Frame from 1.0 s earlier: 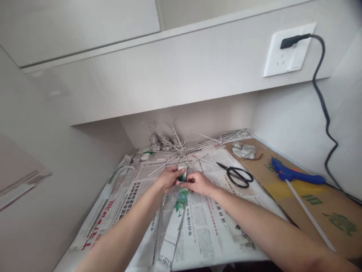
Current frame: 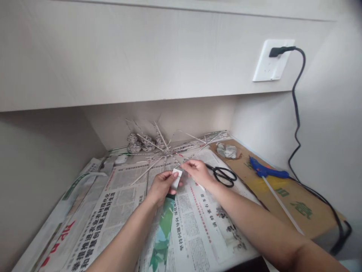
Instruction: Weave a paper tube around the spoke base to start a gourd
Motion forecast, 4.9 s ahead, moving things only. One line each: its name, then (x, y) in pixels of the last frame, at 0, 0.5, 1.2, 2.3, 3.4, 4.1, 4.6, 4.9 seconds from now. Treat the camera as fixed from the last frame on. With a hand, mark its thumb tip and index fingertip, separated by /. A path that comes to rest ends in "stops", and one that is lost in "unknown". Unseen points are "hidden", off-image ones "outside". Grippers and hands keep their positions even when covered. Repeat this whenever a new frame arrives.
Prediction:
newspaper strip with green print (rolled into a tube): (165, 221) (161, 224) (162, 222) (163, 221) (161, 227) stops
right hand: (183, 163)/(182, 167) (225, 152)/(225, 152) (186, 160)/(186, 166) (178, 172)/(173, 172) (179, 169)/(175, 170) (180, 167)/(177, 169) (179, 169)/(177, 172) (178, 169)/(178, 172)

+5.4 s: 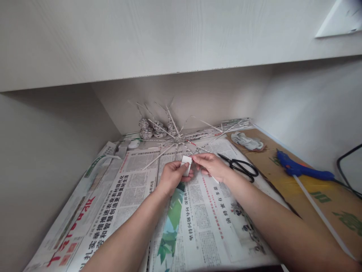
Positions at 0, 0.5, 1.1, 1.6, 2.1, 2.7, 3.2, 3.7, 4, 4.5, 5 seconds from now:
newspaper strip with green print (rolled into a tube): (173, 216) (175, 216) (177, 217) (174, 217) (174, 216) (175, 214) (175, 212) (176, 213) (176, 212) (177, 211) (179, 207)
left hand: (191, 163)/(192, 167) (193, 167)/(194, 167) (196, 170)/(196, 171) (194, 167)/(194, 170) (194, 167)/(194, 171) (195, 167)/(196, 172) (196, 171)/(195, 174) (196, 169)/(197, 175) (197, 171)/(197, 175) (197, 170)/(198, 176) (199, 171)/(200, 178)
right hand: (193, 158)/(190, 161) (191, 159)/(191, 161) (190, 160)/(193, 163) (187, 161)/(192, 167) (189, 162)/(187, 163) (188, 161)/(191, 165) (188, 162)/(189, 164) (187, 165)/(189, 165) (189, 163)/(191, 165) stops

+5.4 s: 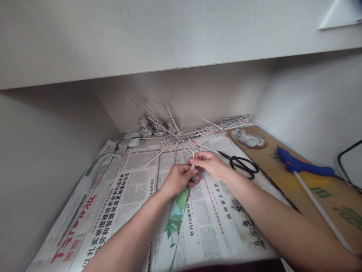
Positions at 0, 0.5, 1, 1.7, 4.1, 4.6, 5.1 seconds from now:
newspaper strip with green print (rolled into a tube): (180, 202) (181, 201) (182, 200) (184, 197) (192, 182) (190, 179) (189, 176)

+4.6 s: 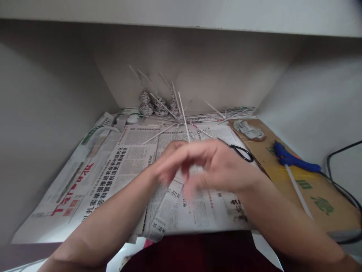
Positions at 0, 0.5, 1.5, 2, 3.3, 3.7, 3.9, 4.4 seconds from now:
right hand: (186, 158)/(183, 151) (239, 125)/(241, 128) (192, 138)/(187, 141) (194, 135)/(197, 140) (196, 138)/(193, 138) (196, 138)/(194, 140) (196, 138)/(195, 140) (217, 117)/(209, 119)

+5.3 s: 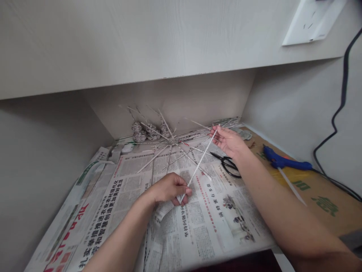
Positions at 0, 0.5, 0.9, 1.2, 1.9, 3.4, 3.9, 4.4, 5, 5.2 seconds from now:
newspaper strip with green print (rolled into a tube): (188, 185) (183, 181) (184, 180) (183, 180) (188, 188) (184, 181) (181, 174) (182, 178) (185, 176) (185, 176)
left hand: (193, 192)/(188, 199) (189, 177)/(188, 184) (189, 176)/(189, 183) (190, 177)/(189, 183) (192, 195)/(188, 201) (191, 176)/(191, 181) (183, 165)/(186, 169) (187, 171)/(189, 174) (191, 175)/(192, 180) (191, 176)/(194, 180)
right hand: (218, 126)/(214, 128) (192, 157)/(186, 157) (185, 160)/(182, 161) (183, 158)/(182, 159) (223, 123)/(221, 126) (230, 139)/(232, 139) (228, 135)/(233, 135) (180, 161)/(175, 164) (182, 161)/(182, 164) (182, 165)/(181, 168)

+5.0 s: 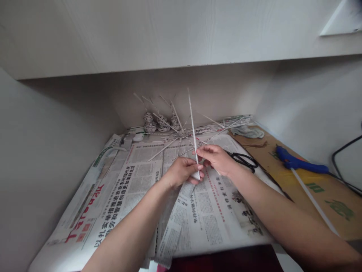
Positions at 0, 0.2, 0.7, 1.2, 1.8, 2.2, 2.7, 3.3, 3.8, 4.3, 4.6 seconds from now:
newspaper strip with green print (rolled into a tube): (197, 168) (198, 167) (200, 168) (200, 167) (200, 166) (201, 165) (202, 164) stops
left hand: (204, 167)/(204, 172) (204, 167)/(205, 172) (206, 171)/(207, 176) (206, 171)/(206, 177) (207, 170)/(206, 177) (206, 171)/(205, 177) (207, 173)/(206, 179) stops
right hand: (197, 153)/(194, 156) (196, 157)/(193, 160) (199, 155)/(197, 157) (199, 155)/(199, 157) (200, 155)/(198, 157) (201, 153)/(200, 155) (205, 147)/(201, 148) (206, 148)/(202, 149) (204, 150)/(203, 152) (203, 153)/(200, 154) (204, 153)/(200, 153)

